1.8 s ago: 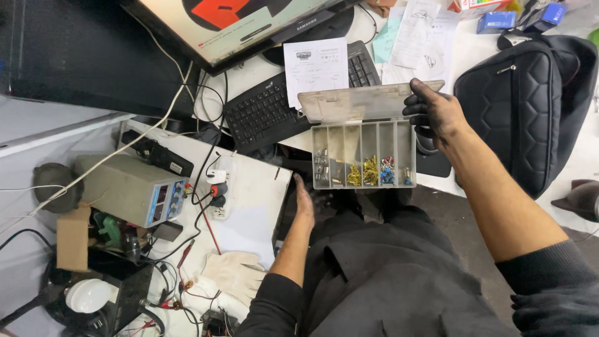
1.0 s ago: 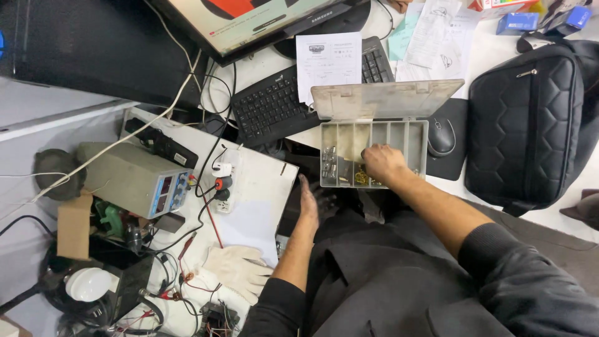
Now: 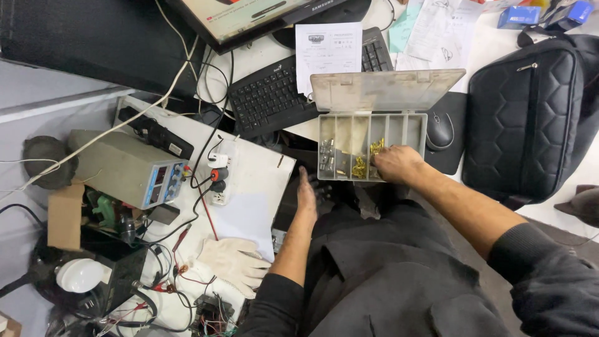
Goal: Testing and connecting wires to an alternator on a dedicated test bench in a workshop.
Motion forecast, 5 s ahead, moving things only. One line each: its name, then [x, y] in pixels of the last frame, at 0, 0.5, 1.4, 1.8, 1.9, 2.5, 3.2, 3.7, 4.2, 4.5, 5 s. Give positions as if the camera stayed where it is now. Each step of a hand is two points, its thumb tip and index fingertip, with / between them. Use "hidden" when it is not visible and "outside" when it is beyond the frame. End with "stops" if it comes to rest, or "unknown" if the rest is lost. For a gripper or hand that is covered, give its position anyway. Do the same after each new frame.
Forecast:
small silver metal connector: hidden hidden [393, 186] [408, 207] [410, 212] [424, 225] [424, 231] [425, 236] [483, 250] [534, 245] [596, 252]
left hand: [302, 168]/[321, 174] [303, 167]/[321, 172] [379, 187]/[378, 169] [408, 209]/[414, 198] [409, 214]/[417, 203] [424, 234]/[431, 211] [425, 242]/[423, 219] [425, 245]/[428, 226] [468, 238]/[478, 241] [523, 237]/[522, 242] [585, 253]/[580, 245]
right hand: [387, 170]/[384, 170] [381, 169]/[389, 173] [404, 193]/[402, 183] [417, 216]/[409, 217] [420, 222]/[413, 224] [434, 234]/[428, 235] [433, 245]/[426, 233] [434, 253]/[432, 236] [481, 264]/[496, 228] [525, 252]/[543, 232] [592, 267]/[595, 244]

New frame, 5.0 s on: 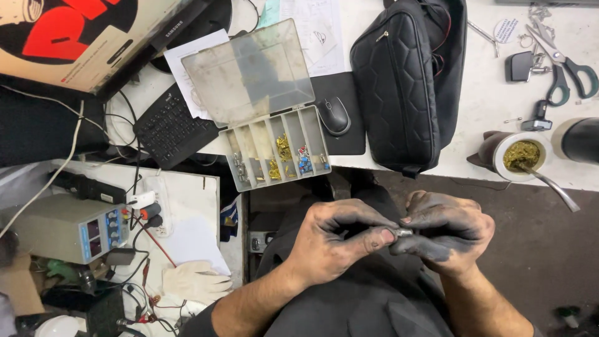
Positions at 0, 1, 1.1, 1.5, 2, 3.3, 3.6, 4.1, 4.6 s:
small silver metal connector: [403, 232] [406, 252] [404, 253] [402, 255] [400, 262] [397, 266] stops
left hand: [387, 239]/[390, 228] [392, 257]/[392, 241] [389, 258]/[390, 241] [384, 266]/[387, 248] [382, 271]/[386, 252] [380, 277]/[382, 258] [380, 281]/[381, 260] [378, 284]/[381, 261] [379, 291]/[380, 265]
right hand: [400, 248]/[409, 222] [400, 272]/[412, 243] [400, 274]/[410, 243] [397, 275]/[406, 244] [398, 283]/[404, 251] [403, 288]/[399, 252] [404, 285]/[399, 254] stops

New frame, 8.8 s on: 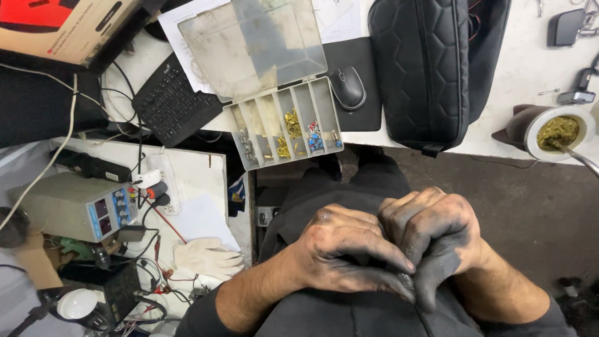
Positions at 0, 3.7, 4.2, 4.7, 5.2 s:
left hand: [394, 291]/[401, 264] outside outside outside outside
right hand: [437, 299]/[416, 267] outside outside outside outside

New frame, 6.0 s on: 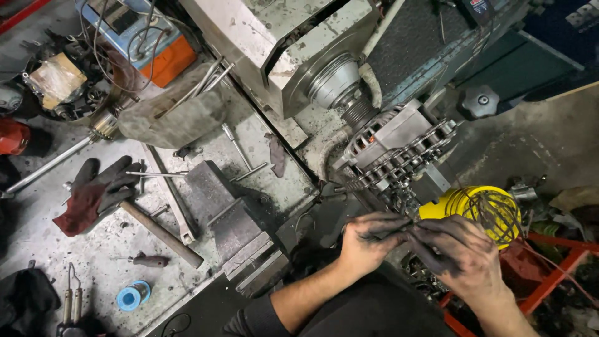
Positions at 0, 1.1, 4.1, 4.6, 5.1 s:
left hand: [404, 238]/[404, 223] [390, 215]/[381, 207] unknown
right hand: [414, 243]/[420, 233] [406, 201]/[415, 191] outside outside outside

